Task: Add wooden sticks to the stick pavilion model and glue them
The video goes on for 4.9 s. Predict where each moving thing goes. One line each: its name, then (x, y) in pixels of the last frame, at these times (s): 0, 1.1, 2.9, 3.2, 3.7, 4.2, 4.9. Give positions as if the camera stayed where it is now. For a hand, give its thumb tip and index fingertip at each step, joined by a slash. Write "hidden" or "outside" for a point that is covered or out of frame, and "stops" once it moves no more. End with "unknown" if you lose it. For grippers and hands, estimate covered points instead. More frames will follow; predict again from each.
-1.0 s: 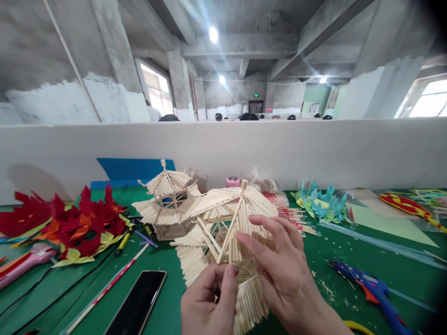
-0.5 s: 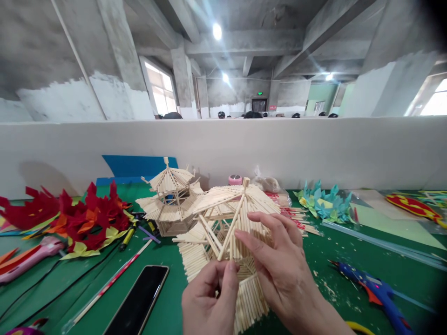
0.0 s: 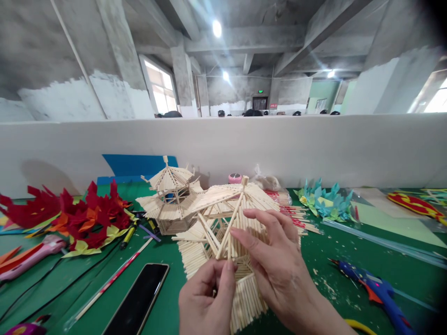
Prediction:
short wooden stick: (229, 250) (230, 250) outside outside outside outside outside
red and yellow handled scissors: (358, 327) (358, 327) outside outside outside outside outside
left hand: (234, 264)/(237, 280) (236, 263)/(238, 276) outside outside outside outside outside
right hand: (252, 251)/(234, 236) (244, 255)/(230, 237) outside/(372, 324) outside outside outside outside

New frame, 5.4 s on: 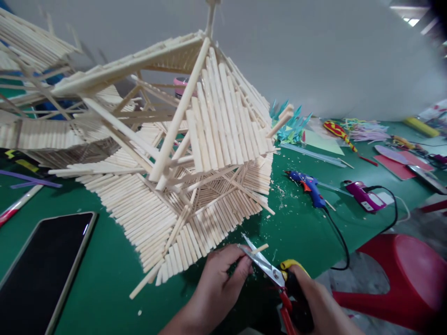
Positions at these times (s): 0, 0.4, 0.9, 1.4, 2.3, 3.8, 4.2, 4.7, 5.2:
short wooden stick: (256, 251) (256, 254) (255, 256) (256, 252) (258, 259) (257, 268) (257, 259) (257, 251) (246, 268)
red and yellow handled scissors: (284, 282) (283, 280) (282, 278) (284, 277) (285, 281) (284, 285) (283, 277) (295, 228) (297, 228)
left hand: (250, 258)/(253, 278) (248, 259)/(255, 268) (249, 263)/(255, 264) (251, 259)/(254, 267) (255, 267)/(260, 284) (254, 276)/(258, 298) (249, 265)/(253, 274) (254, 254)/(256, 270) (230, 283)/(237, 286)
right hand: (276, 318)/(272, 283) (284, 310)/(281, 287) (282, 296)/(282, 278) (286, 293)/(288, 283) (286, 298)/(284, 284) (285, 306)/(282, 286) (288, 299)/(286, 277) (304, 237)/(308, 215) (255, 270)/(257, 280)

